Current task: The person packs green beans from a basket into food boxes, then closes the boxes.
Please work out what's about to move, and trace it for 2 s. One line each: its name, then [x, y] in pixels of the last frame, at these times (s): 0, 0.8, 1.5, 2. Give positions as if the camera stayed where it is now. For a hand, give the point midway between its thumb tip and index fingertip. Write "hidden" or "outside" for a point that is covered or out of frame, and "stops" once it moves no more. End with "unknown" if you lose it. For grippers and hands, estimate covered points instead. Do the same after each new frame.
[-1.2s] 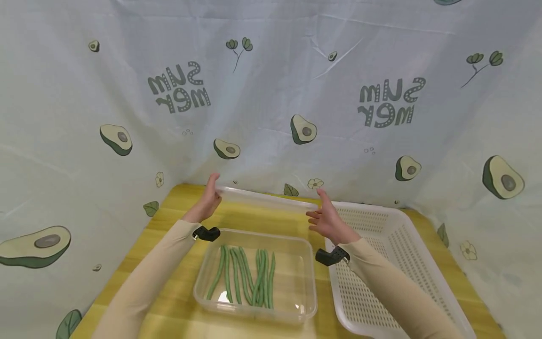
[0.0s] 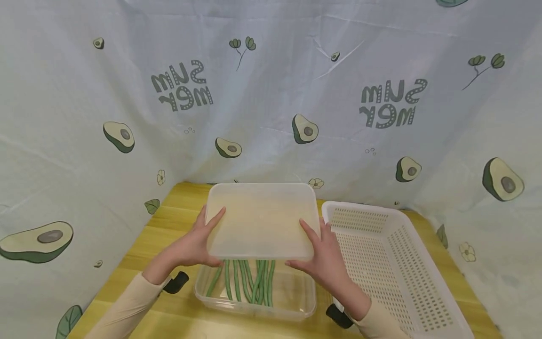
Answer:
translucent plastic box lid: [263, 220] [256, 260] [259, 267] hidden
left hand: [233, 238] [225, 272] [228, 278] unknown
right hand: [304, 244] [295, 288] [300, 296] unknown

